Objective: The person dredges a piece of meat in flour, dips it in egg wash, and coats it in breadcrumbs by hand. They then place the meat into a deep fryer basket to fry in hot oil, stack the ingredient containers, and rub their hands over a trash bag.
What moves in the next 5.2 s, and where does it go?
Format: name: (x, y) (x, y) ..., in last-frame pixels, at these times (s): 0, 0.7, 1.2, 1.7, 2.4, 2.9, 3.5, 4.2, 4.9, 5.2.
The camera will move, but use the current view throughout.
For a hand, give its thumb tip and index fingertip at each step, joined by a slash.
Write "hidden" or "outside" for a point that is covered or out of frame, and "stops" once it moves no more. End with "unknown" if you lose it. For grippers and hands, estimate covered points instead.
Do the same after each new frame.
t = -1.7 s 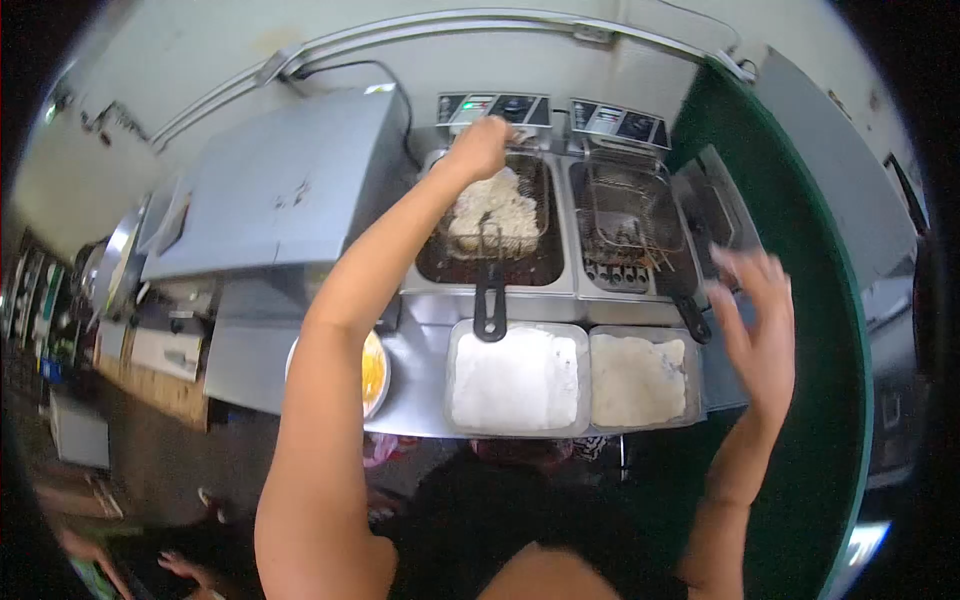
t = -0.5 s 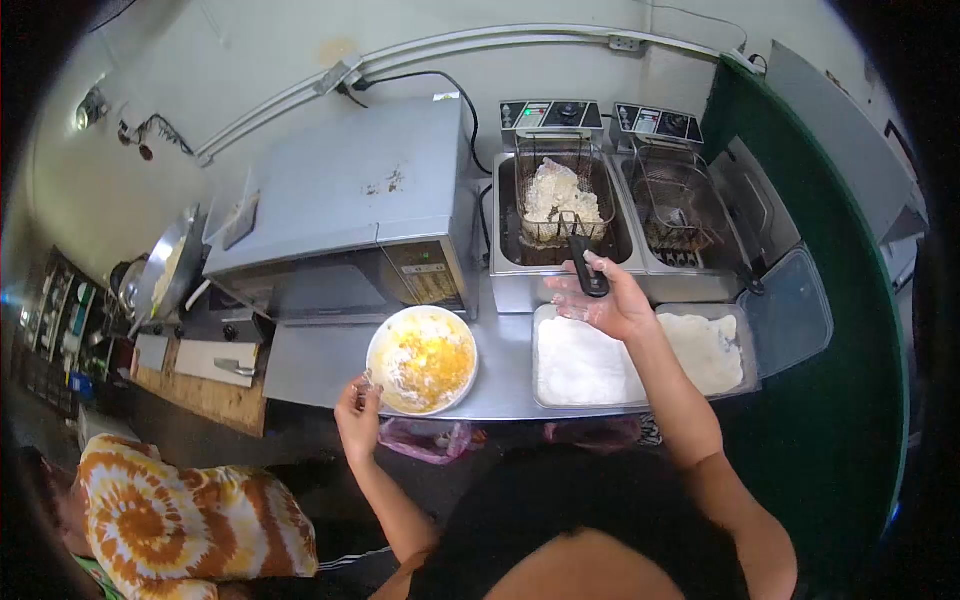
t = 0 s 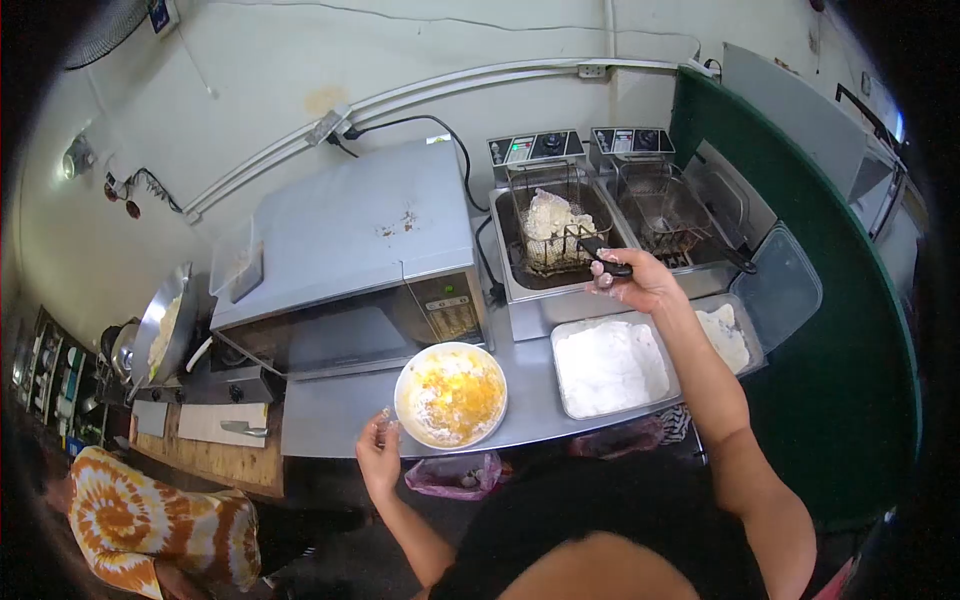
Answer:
breaded piece of meat: (557, 225) (551, 245) (554, 244) (549, 244) (550, 247) stops
translucent plastic lid: (780, 292) (780, 292) (780, 292) (780, 292) (780, 292) (780, 292) (780, 292) (783, 286) (779, 290) (740, 330)
left hand: (395, 426)/(387, 415) (393, 408)/(387, 394) (393, 408)/(388, 392) (394, 408)/(388, 393) (398, 407)/(394, 391) (404, 405)/(398, 390) (456, 403)/(457, 384) (596, 390)/(593, 373) (631, 389)/(623, 377) (580, 386)/(564, 381)
right hand: (606, 251)/(600, 256) (609, 283)/(605, 291) (603, 285)/(603, 291) (600, 286)/(598, 291) (599, 288)/(596, 291) (599, 291)/(597, 297) (637, 282)/(598, 305) (791, 325)/(800, 324) (787, 338)/(791, 338) (749, 374)/(753, 369)

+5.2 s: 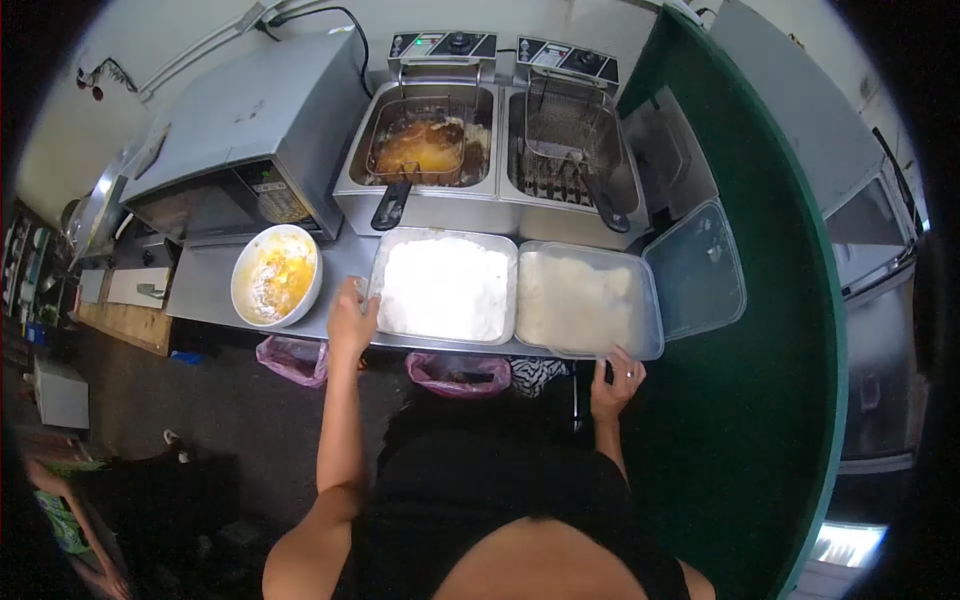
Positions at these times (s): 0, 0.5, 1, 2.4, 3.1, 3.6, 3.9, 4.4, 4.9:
plastic container of white flour: (446, 286) (446, 289) (420, 296) (571, 291) (580, 290) (589, 291) (550, 291) stops
translucent plastic lid: (588, 300) (574, 290) (573, 285) hidden hidden hidden hidden hidden hidden
translucent plastic lid: (698, 271) (698, 271) (698, 271) (592, 367) (575, 291) (588, 289) (553, 289) stops
white bowl of egg wash: (276, 276) (276, 276) (276, 276) (276, 276) (276, 276) (276, 276) (276, 276) (280, 278) (505, 312)
left hand: (373, 295)/(357, 286) (377, 280)/(365, 280) (337, 286)/(328, 290) (502, 269)/(492, 255) (531, 276)/(509, 244) (547, 287)/(514, 252) (421, 284)/(392, 242) (261, 318)/(265, 310) (432, 308)/(452, 292)
right hand: (603, 360)/(609, 356) (576, 352)/(584, 345) (583, 355)/(593, 343) (672, 318)/(669, 306) (633, 285)/(650, 262) (649, 312)/(663, 286) (673, 304)/(693, 283) (664, 313)/(683, 289) (695, 355)/(716, 330)

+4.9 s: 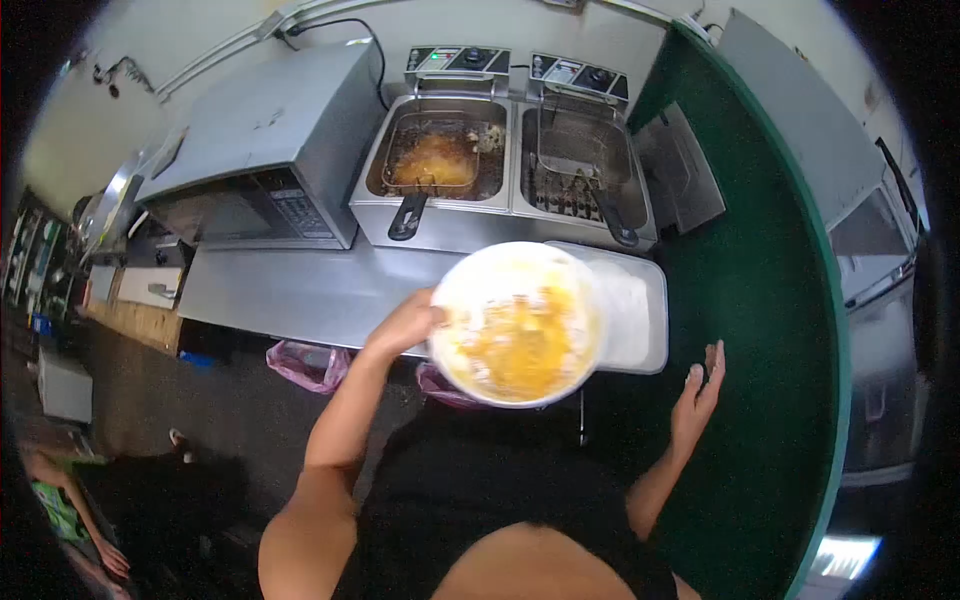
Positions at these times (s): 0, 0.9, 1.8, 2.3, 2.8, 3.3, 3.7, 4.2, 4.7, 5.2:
white bowl of egg wash: (516, 324) (582, 318) stops
left hand: (445, 318)/(464, 303) (360, 296)/(431, 323) (199, 447)/(214, 438) (215, 443)/(221, 446) (198, 393)/(201, 396) (296, 361)/(299, 362) (312, 353)/(314, 355) (298, 334)/(319, 340) (307, 345)/(319, 351) (304, 358)/(314, 360)
right hand: (700, 368)/(721, 344) (573, 371)/(499, 348) (267, 374)/(253, 381) (186, 351)/(189, 356) (247, 366)/(248, 367) (311, 362)/(309, 362) (307, 358)/(315, 362) (306, 356)/(317, 355) (311, 350)/(322, 354) (323, 351)/(331, 350)

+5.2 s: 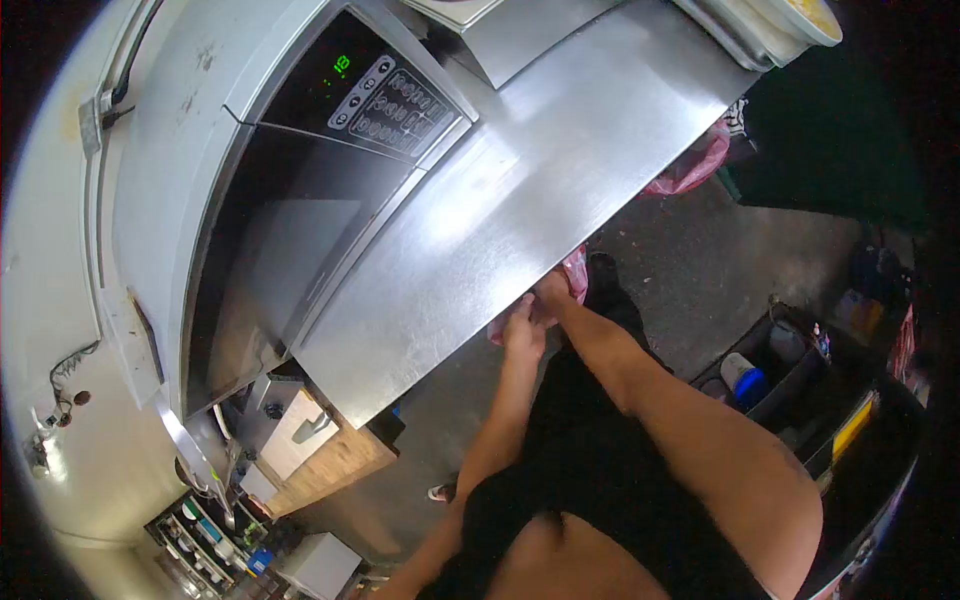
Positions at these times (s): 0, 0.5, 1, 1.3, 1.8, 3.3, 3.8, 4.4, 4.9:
left hand: (527, 295)/(533, 286) (534, 264)/(550, 265) (511, 279)/(534, 270) (502, 291)/(530, 280) (509, 287)/(525, 272) (532, 279)/(553, 265) (544, 291)/(541, 277) (530, 278)/(541, 269) (507, 290)/(547, 274)
right hand: (526, 269)/(527, 261) (536, 289)/(531, 280) (516, 295)/(518, 283) (526, 268)/(527, 263) (519, 288)/(530, 275) (534, 270)/(539, 261) (541, 316)/(542, 284) (555, 328)/(547, 287) (523, 323)/(517, 292)

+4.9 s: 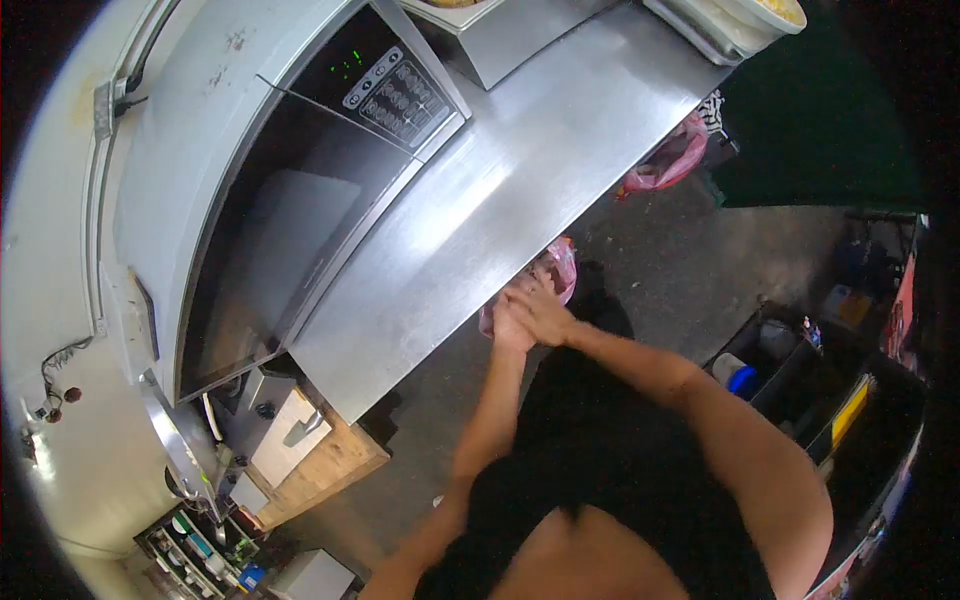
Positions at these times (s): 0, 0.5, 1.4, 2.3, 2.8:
left hand: (498, 281)/(537, 265) (501, 291)/(526, 283) (553, 277)/(561, 281) (539, 265)/(540, 268) (522, 279)/(544, 278)
right hand: (515, 311)/(509, 282) (490, 347)/(483, 338) (524, 301)/(520, 294) (525, 303)/(515, 296) (500, 333)/(490, 311)

